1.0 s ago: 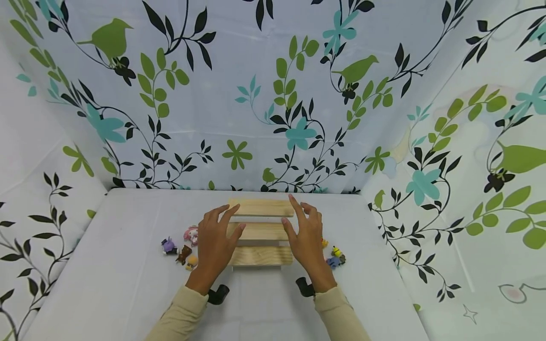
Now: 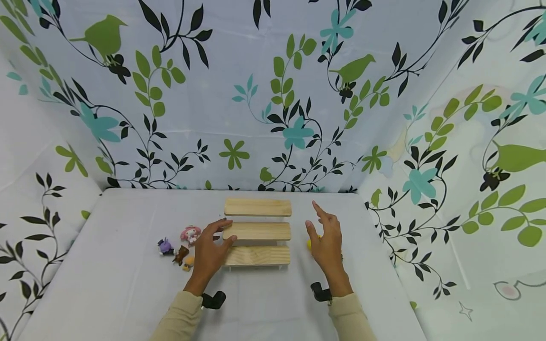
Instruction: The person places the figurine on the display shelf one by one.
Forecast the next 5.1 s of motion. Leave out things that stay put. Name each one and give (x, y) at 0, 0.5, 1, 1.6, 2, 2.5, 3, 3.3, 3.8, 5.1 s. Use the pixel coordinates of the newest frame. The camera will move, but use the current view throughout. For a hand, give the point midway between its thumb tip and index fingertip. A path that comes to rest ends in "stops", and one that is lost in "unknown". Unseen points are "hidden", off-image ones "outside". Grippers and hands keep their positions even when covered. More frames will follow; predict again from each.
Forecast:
yellow duck figurine: (309, 244) (309, 244) (309, 244) (312, 243) (309, 242) (309, 234) (305, 222) (302, 215) (293, 207) (281, 205)
right hand: (305, 212) (315, 219) (312, 233) (311, 240) (307, 242) (306, 234) (303, 221) (299, 214) (290, 206) (277, 203)

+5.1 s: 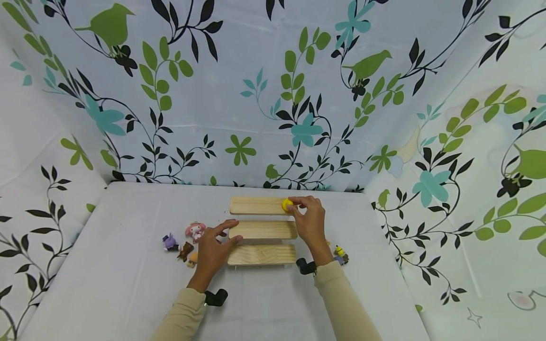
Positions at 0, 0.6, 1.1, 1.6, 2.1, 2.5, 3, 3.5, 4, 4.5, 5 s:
Winnie the Pooh figurine: (328, 243) (328, 243) (328, 243) (328, 243) (328, 243) (328, 243) (322, 241) (320, 242) (321, 240) (320, 231) (315, 226)
right hand: (284, 202) (291, 200) (308, 206) (315, 218) (319, 227) (321, 232) (319, 235) (315, 241) (314, 241) (312, 232) (308, 227)

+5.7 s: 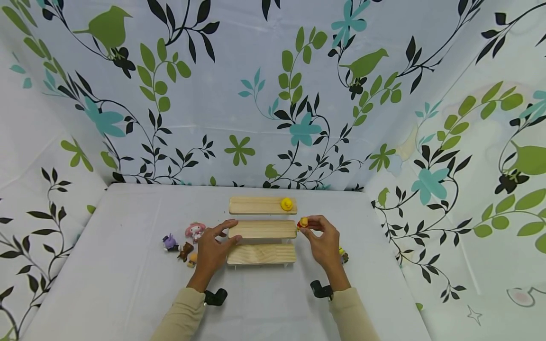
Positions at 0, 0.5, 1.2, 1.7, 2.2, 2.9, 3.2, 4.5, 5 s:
Winnie the Pooh figurine: (303, 224) (294, 225) stops
right hand: (298, 223) (289, 224) (286, 225) (285, 226) (286, 226) (287, 225) (287, 226) (319, 234) (331, 237)

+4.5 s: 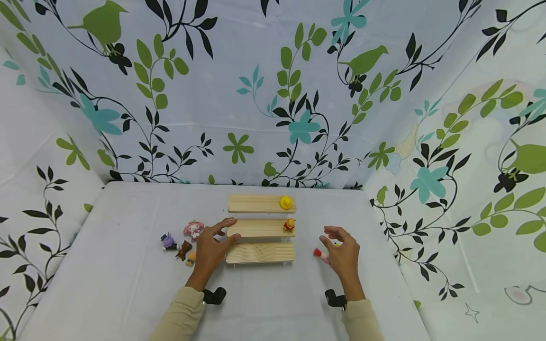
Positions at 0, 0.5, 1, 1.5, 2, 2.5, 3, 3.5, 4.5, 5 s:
right hand: (318, 232) (330, 235) (336, 240) (336, 245) (336, 247) (338, 246) (342, 245) (344, 246) (346, 248) (339, 248)

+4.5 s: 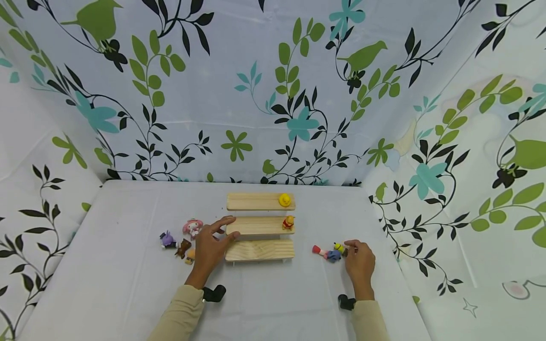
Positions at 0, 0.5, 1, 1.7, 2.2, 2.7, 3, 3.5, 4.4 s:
yellow and dark green figurine: (340, 248) (338, 249) (340, 247) (343, 245) (347, 245) (346, 244) (347, 244) (349, 240) (351, 234)
right hand: (345, 245) (338, 245) (339, 247) (340, 246) (344, 244) (342, 245) (342, 245) (345, 240) (346, 234)

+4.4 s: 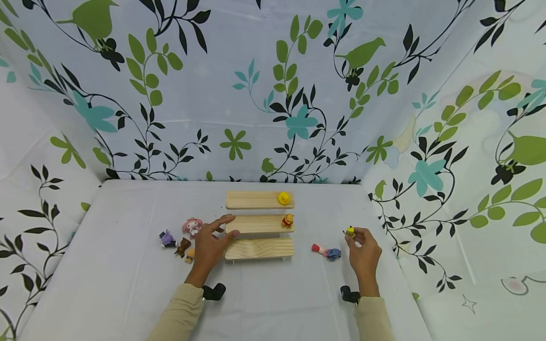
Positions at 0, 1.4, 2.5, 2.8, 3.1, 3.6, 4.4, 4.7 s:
yellow and dark green figurine: (350, 232) (336, 228) (300, 241) (294, 243) (290, 244) stops
right hand: (345, 232) (330, 228) (295, 240) (288, 242) (285, 243) stops

